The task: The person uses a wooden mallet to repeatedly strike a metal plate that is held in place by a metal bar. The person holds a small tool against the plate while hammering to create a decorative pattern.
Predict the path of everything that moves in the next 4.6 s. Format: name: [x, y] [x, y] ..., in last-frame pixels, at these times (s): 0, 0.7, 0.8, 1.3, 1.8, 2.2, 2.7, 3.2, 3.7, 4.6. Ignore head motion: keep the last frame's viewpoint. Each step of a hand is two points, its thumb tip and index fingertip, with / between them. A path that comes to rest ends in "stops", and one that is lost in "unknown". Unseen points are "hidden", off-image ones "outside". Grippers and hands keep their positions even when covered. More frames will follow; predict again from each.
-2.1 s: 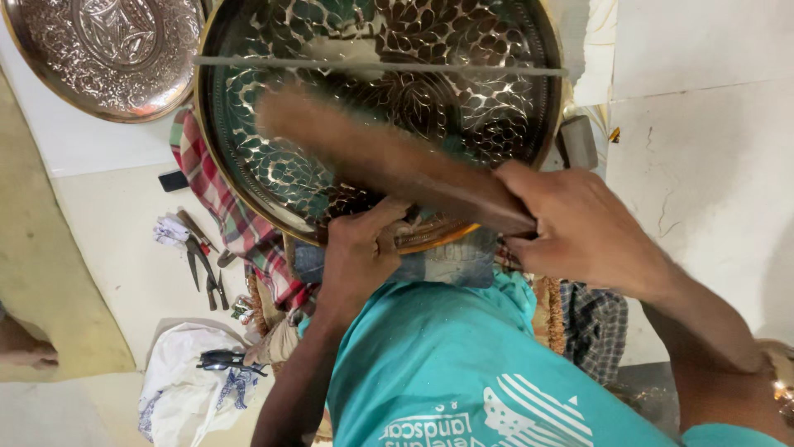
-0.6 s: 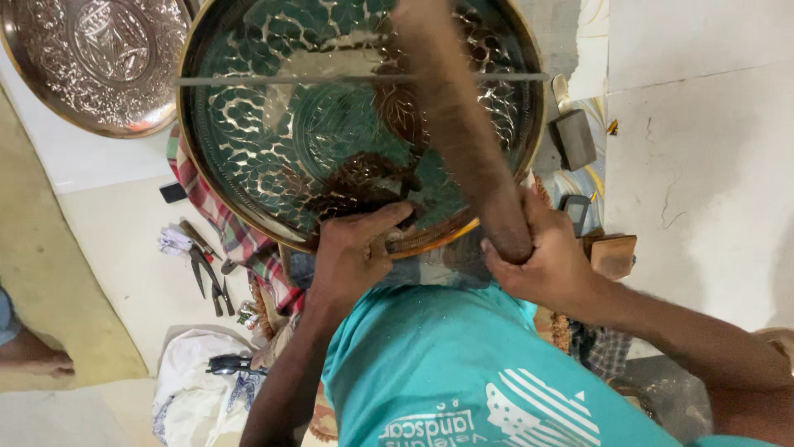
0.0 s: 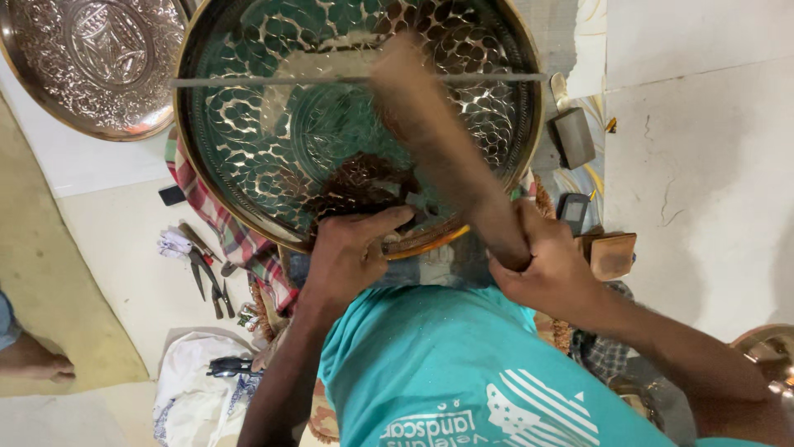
wooden mallet stick: [452, 151] [577, 131] [441, 206] [513, 210] [443, 182] [369, 181] [323, 163] [376, 219] [352, 209] [383, 221]
small metal chisel: [403, 225] [409, 229] [411, 231] [403, 210] [390, 221] [385, 229] [389, 226] hidden hidden hidden
left hand: [373, 243]/[408, 208] [380, 245]/[407, 218] [383, 244]/[408, 219] [374, 218]/[401, 190] [365, 233]/[387, 208] [368, 230]/[389, 211] [377, 226]/[388, 222] [376, 234]/[390, 224] [375, 238]/[389, 229] [388, 233]/[401, 227]
right hand: [496, 262]/[508, 218] [515, 257]/[532, 226] [528, 284]/[531, 230] [482, 297]/[498, 272] [489, 278]/[509, 240] [531, 264]/[540, 216] [515, 270]/[526, 216] [525, 270]/[526, 219] [524, 271]/[523, 222] [540, 269]/[543, 218]

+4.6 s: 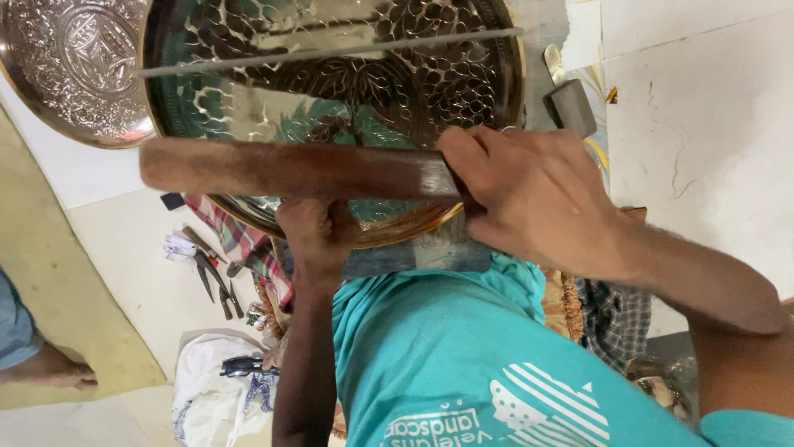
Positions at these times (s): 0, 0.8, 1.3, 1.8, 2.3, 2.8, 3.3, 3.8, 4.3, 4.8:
wooden mallet stick: [304, 170] [328, 178] [352, 179] [401, 145] [258, 155] [340, 211] [285, 200] [320, 198] [319, 185] [347, 193]
small metal chisel: hidden hidden hidden [345, 206] [374, 226] [388, 246] [384, 239] [386, 232] [384, 223] [392, 223]
left hand: [336, 196]/[345, 188] [337, 217]/[349, 200] [338, 224]/[350, 207] [361, 217]/[360, 205] [371, 231]/[376, 220] [371, 233]/[380, 232] [368, 241]/[380, 231] [373, 243]/[378, 215] [375, 243]/[380, 209] [378, 225]/[380, 197]
right hand: [471, 213]/[461, 157] [481, 235]/[476, 176] [489, 251]/[487, 199] [461, 266]/[483, 233] [473, 249]/[455, 187] [499, 245]/[473, 194] [481, 243]/[450, 182] [477, 235]/[448, 174] [471, 220]/[452, 165] [481, 217]/[469, 155]

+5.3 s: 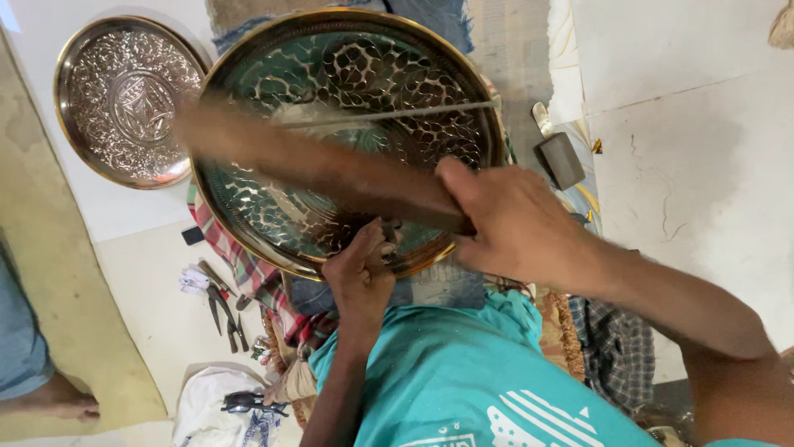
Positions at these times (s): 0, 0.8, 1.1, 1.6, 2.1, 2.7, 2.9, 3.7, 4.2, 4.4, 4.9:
wooden mallet stick: [326, 169] [369, 200] [375, 149] [390, 203] [426, 190] [432, 215] [432, 219] [443, 206] [434, 210] [426, 204] [414, 195]
small metal chisel: [387, 233] [389, 238] [394, 223] [392, 236] [400, 227] [396, 235] [397, 236] [405, 232] [403, 233] [402, 235] [393, 233]
left hand: [372, 252]/[378, 221] [374, 252]/[382, 221] [374, 247]/[387, 219] [374, 245]/[389, 219] [372, 244]/[398, 218] [376, 256]/[406, 218] [378, 254]/[407, 219] [377, 252]/[405, 217] [374, 251]/[406, 218] [372, 254]/[400, 222] [371, 251]/[393, 223]
right hand: [457, 232]/[453, 183] [492, 246]/[480, 202] [489, 245]/[483, 196] [490, 255]/[487, 207] [497, 263]/[502, 220] [502, 276]/[512, 221] [502, 276]/[508, 225] [507, 272]/[512, 226] [510, 276]/[512, 235] [500, 270]/[507, 233] [493, 267]/[495, 220]

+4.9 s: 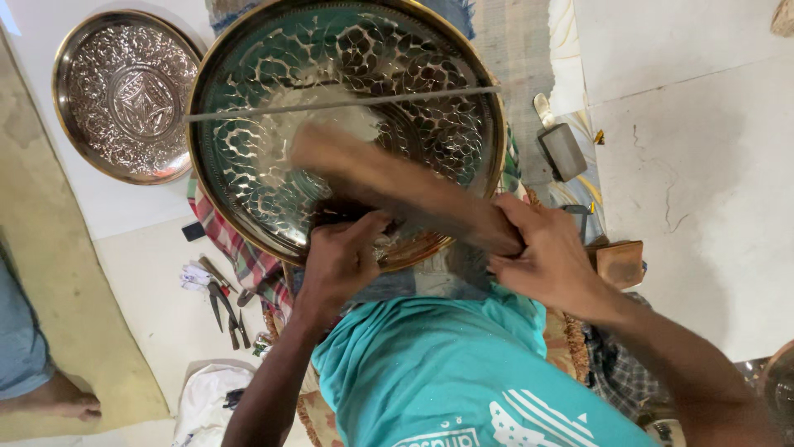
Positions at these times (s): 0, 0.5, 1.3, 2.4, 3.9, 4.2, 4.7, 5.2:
wooden mallet stick: [407, 189] [400, 167] [424, 165] [430, 176] [499, 178] [427, 197] [466, 181] [499, 185]
small metal chisel: [386, 228] [380, 222] [387, 213] [393, 214] [388, 228] [395, 230] [399, 228] [403, 224]
left hand: [364, 247]/[386, 218] [359, 235]/[377, 208] [364, 237]/[385, 201] [364, 240]/[389, 202] [363, 243]/[392, 217] [376, 251]/[399, 218] [371, 246]/[401, 213] [372, 240]/[407, 210]
right hand: [489, 263]/[491, 215] [480, 250]/[479, 209] [496, 247]/[493, 201] [484, 243]/[493, 194] [480, 264]/[498, 245] [485, 266]/[492, 228] [487, 256]/[499, 230] [499, 265]/[508, 231]

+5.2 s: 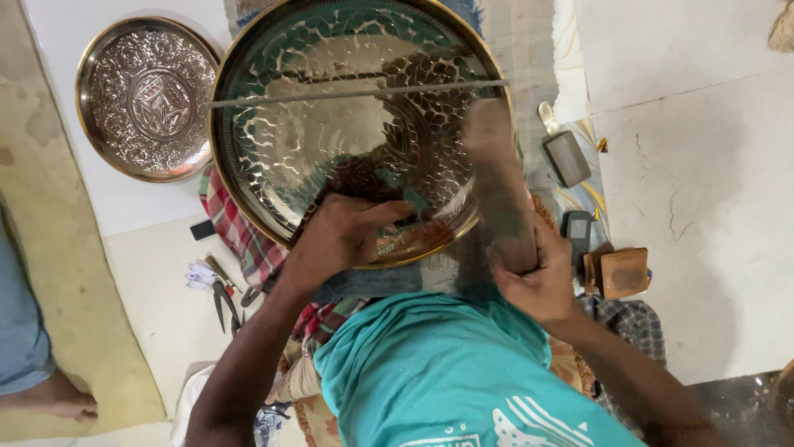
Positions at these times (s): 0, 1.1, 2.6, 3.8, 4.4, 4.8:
wooden mallet stick: [501, 186] [436, 194] [436, 191] [409, 147] [413, 100] [432, 48]
small metal chisel: [403, 221] [403, 213] [401, 210] [372, 179] [370, 165] [365, 156]
left hand: [372, 237]/[408, 206] [374, 226]/[409, 197] [368, 225]/[402, 195] [348, 198]/[370, 160] [345, 185]/[364, 152] [346, 181]/[356, 145]
right hand: [500, 268]/[510, 232] [497, 242]/[513, 234] [493, 245]/[504, 212] [470, 224]/[475, 200] [425, 206]/[446, 184] [428, 168]/[440, 138]

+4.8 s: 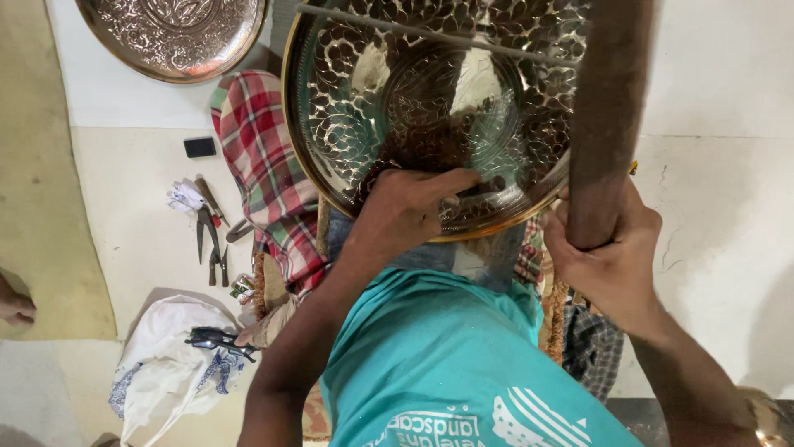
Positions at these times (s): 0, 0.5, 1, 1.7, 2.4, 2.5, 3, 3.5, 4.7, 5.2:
wooden mallet stick: [608, 99] [495, 142] [544, 136] [564, 119] [566, 115] [546, 107] [496, 101] [614, 42] [521, 89] [491, 125]
small metal chisel: [478, 187] [473, 176] [489, 163] [486, 151] [489, 147] [490, 151] [472, 152] [488, 145] [486, 147] [463, 156]
left hand: [442, 206]/[474, 175] [443, 191]/[483, 158] [442, 180]/[484, 143] [435, 169]/[481, 133] [446, 165]/[484, 133] [446, 165]/[483, 133] [447, 166]/[481, 131] [464, 175]/[483, 135] [448, 172]/[481, 130] [447, 172]/[480, 133]
right hand: [551, 225]/[576, 196] [560, 231]/[576, 203] [556, 220]/[580, 195] [559, 215]/[580, 192] [521, 220]/[543, 199] [527, 215]/[552, 196] [577, 186]/[602, 156] [568, 179]/[592, 146] [568, 202]/[587, 167] [574, 211]/[590, 164]

